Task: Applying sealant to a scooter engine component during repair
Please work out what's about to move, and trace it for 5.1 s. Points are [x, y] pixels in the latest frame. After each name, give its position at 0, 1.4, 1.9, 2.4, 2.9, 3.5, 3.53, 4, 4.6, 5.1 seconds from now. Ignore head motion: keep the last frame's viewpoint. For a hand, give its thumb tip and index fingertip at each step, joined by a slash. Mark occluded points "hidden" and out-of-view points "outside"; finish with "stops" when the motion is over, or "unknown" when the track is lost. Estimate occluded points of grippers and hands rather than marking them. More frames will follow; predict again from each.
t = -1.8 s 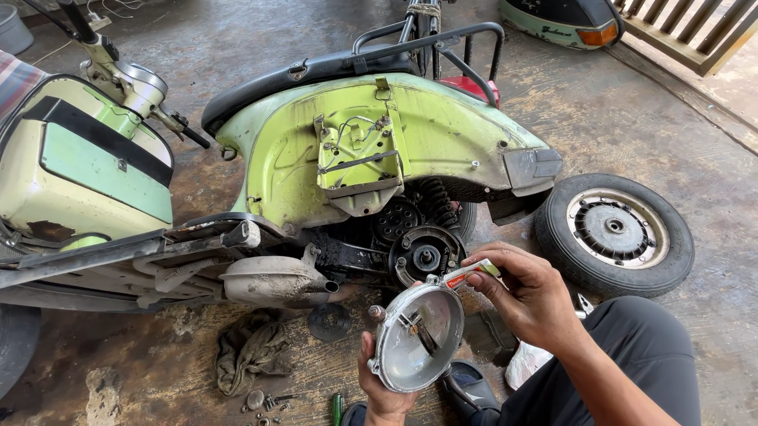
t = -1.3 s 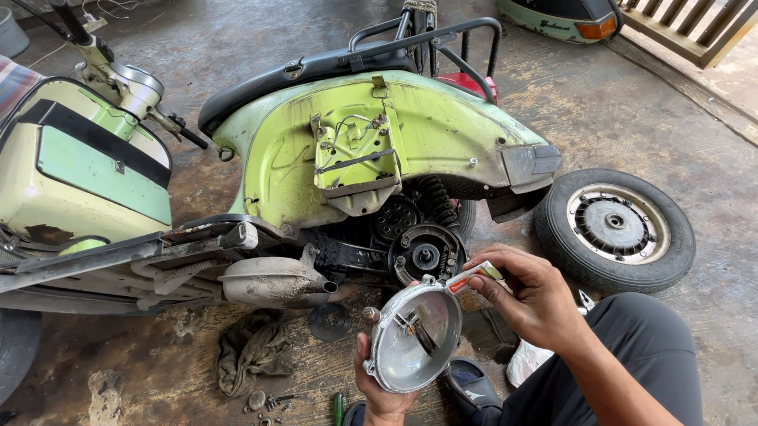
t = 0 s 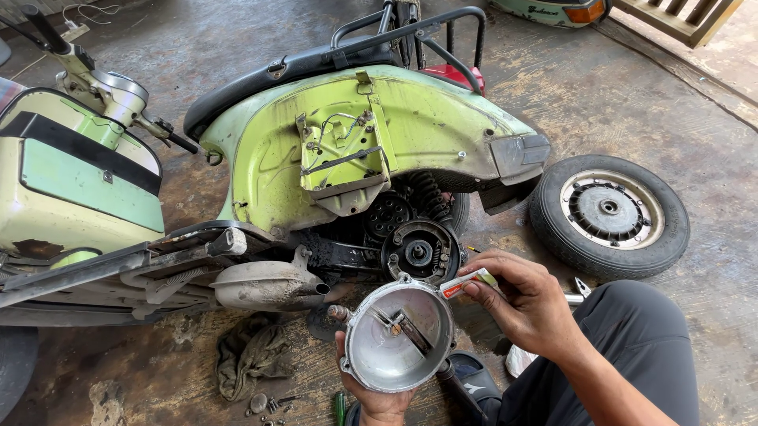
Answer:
round silver metal engine cover with lever: [398, 336] hidden hidden hidden [409, 330] [392, 332] [391, 333] [381, 336] stops
small sealant tube with red label: [469, 283] [466, 286] [468, 292] [489, 286] [496, 290] [491, 328] [489, 329] [475, 348] [475, 334] [473, 336]
right hand: [468, 290]/[463, 279] [467, 292]/[460, 282] [469, 300]/[463, 289] [501, 295]/[496, 278] [497, 300]/[491, 288] [468, 335]/[452, 309] [468, 338]/[449, 311] [460, 358]/[435, 315] [458, 345]/[432, 308] [455, 345]/[431, 302]

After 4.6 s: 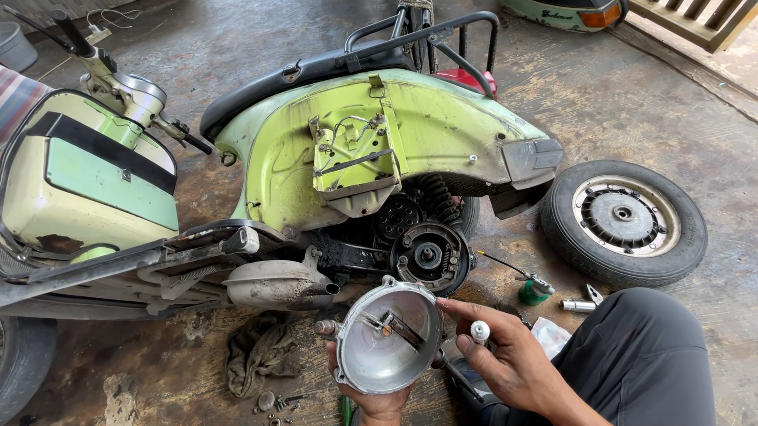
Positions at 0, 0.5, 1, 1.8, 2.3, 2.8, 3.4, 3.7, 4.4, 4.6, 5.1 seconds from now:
round silver metal engine cover with lever: [390, 337] [391, 339] [401, 340] [408, 342] [414, 338] [414, 337] [412, 334] [413, 334] [418, 329] [419, 327] [420, 323]
small sealant tube with red label: [481, 334] [479, 335] [481, 324] [474, 325] [469, 329] [467, 331] [445, 356] [440, 368] [439, 376] [438, 378] [449, 385]
left hand: [344, 349]/[366, 318] [346, 353]/[365, 325] [353, 356]/[368, 330] [354, 362]/[366, 341] [364, 351]/[392, 317] [373, 346]/[399, 300] [374, 342]/[409, 288] [376, 337]/[412, 286] [381, 331]/[415, 285] [382, 329]/[415, 287] [384, 322]/[412, 283]
right hand: [464, 344]/[438, 306] [461, 343]/[438, 301] [463, 335]/[437, 294] [454, 336]/[426, 294] [450, 338]/[424, 292] [447, 339]/[419, 296] [436, 362]/[406, 308] [437, 373]/[401, 311] [433, 381]/[403, 321] [436, 383]/[403, 320] [438, 390]/[401, 350]

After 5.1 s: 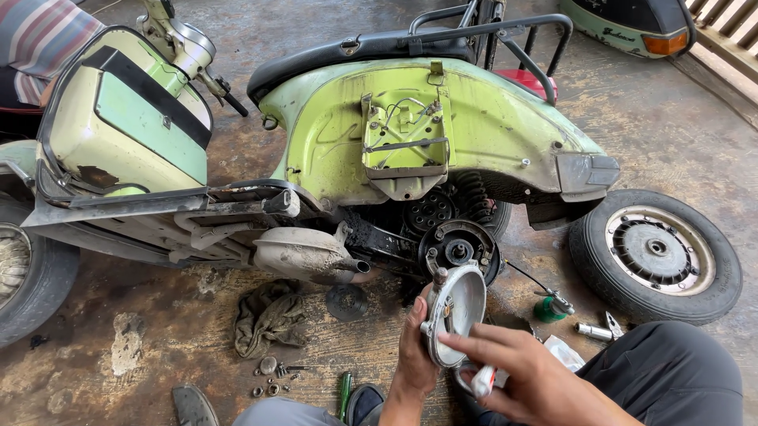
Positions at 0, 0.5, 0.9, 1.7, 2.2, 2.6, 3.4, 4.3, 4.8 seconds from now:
round silver metal engine cover with lever: [456, 315] [451, 312] [448, 310] [444, 311] [441, 312] [440, 311] [437, 308] [432, 306] [428, 306]
small sealant tube with red label: [483, 380] [480, 312] [466, 288] [455, 271] [454, 271] [454, 274] [453, 290] [457, 308] [458, 319]
left hand: [421, 306]/[451, 274] [413, 298]/[450, 277] [409, 297]/[448, 275] [409, 297]/[442, 277] [412, 295]/[432, 267] [411, 294]/[432, 270] [409, 293]/[426, 266] [405, 292]/[421, 265] [400, 292]/[417, 265]
right hand: [469, 384]/[439, 337] [486, 327]/[474, 278] [469, 303]/[485, 236] [459, 284]/[473, 225] [459, 284]/[471, 225] [461, 287]/[472, 227] [463, 304]/[472, 245] [463, 322]/[474, 268] [463, 334]/[475, 283]

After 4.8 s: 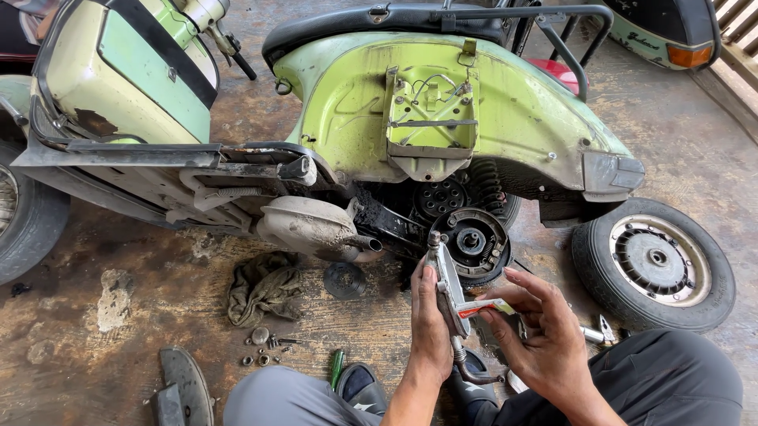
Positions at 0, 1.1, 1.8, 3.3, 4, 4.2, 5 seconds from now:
small sealant tube with red label: [484, 308] [497, 321] [490, 321] [497, 335] [495, 329] [494, 335] [480, 313]
left hand: [426, 275]/[441, 250] [433, 274]/[466, 261] [436, 273]/[472, 270] [434, 269]/[466, 265] [430, 268]/[460, 264] [427, 269]/[455, 264] [409, 268]/[437, 257]
right hand: [488, 323]/[507, 273] [502, 324]/[481, 264] [497, 332]/[463, 268] [501, 341]/[460, 297] [500, 355]/[452, 308] [502, 359]/[452, 318] [482, 324]/[491, 277]

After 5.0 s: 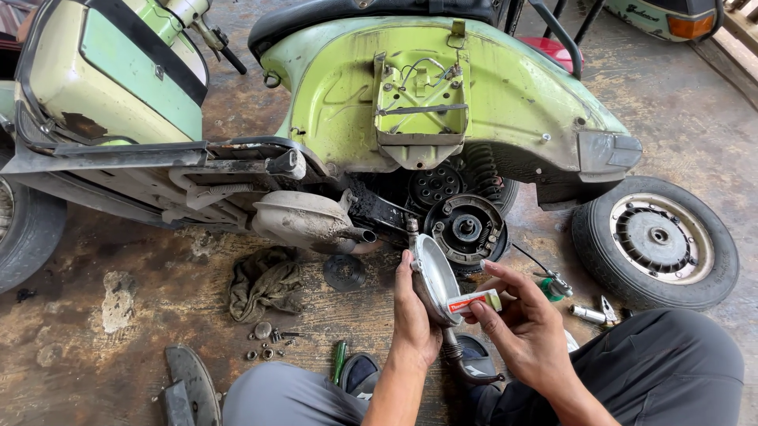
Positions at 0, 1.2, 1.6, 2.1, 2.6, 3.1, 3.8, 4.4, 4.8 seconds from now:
round silver metal engine cover with lever: [436, 280] [427, 277] [428, 276] [427, 276] [440, 275] [462, 276] [480, 283] [483, 292] [487, 298]
small sealant tube with red label: [474, 302] [473, 309] [473, 311] [477, 315] [510, 309] [538, 305] [538, 311] [536, 324] [518, 315]
left hand: [401, 259]/[430, 248] [394, 258]/[418, 246] [393, 258]/[416, 247] [389, 258]/[413, 247] [395, 264]/[430, 242] [411, 262]/[452, 241] [424, 272]/[459, 251] [433, 271]/[474, 257] [448, 269]/[495, 266]
right hand: [475, 313]/[484, 265] [474, 318]/[487, 278] [475, 322]/[487, 282] [479, 325]/[488, 287] [516, 315]/[519, 273] [552, 311]/[556, 270] [547, 320]/[552, 271] [542, 322]/[521, 276] [524, 320]/[468, 274]

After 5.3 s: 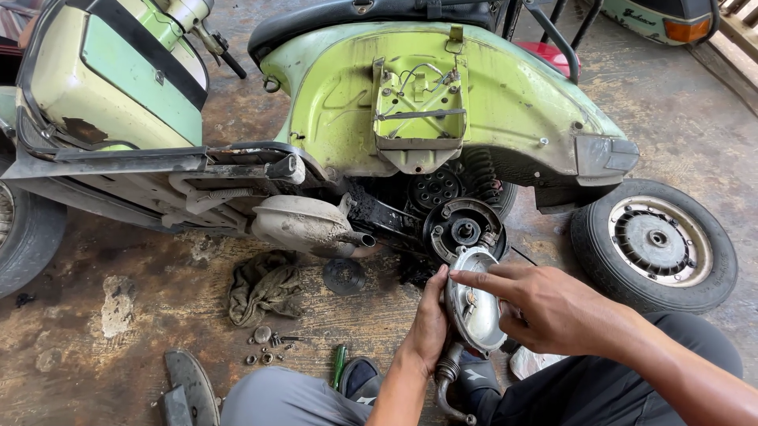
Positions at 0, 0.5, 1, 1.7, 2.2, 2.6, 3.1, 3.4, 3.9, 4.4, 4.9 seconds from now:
round silver metal engine cover with lever: [476, 302] [470, 296] [468, 293] [453, 281] [443, 282] [441, 281] [439, 278] [437, 277] [437, 277] [440, 278] [448, 281]
small sealant tube with red label: [507, 312] hidden hidden [495, 312] [481, 311] [480, 313] [482, 318] [485, 319] [490, 322] [499, 322] [576, 286]
left hand: [440, 268]/[484, 267] [434, 265]/[472, 265] [429, 264]/[467, 259] [412, 264]/[441, 250] [405, 266]/[434, 250] [402, 265]/[437, 252] [398, 266]/[426, 248] [396, 267]/[423, 248] [395, 267]/[423, 248] [396, 268]/[420, 247] [400, 265]/[435, 250]
right hand: [512, 316]/[455, 270] [511, 336]/[451, 292] [509, 352]/[453, 301] [505, 323]/[507, 271] [488, 322]/[501, 277] [487, 325]/[501, 283] [486, 329]/[500, 290] [489, 329]/[503, 292] [494, 331]/[506, 293] [503, 332]/[514, 292] [587, 293]/[610, 249]

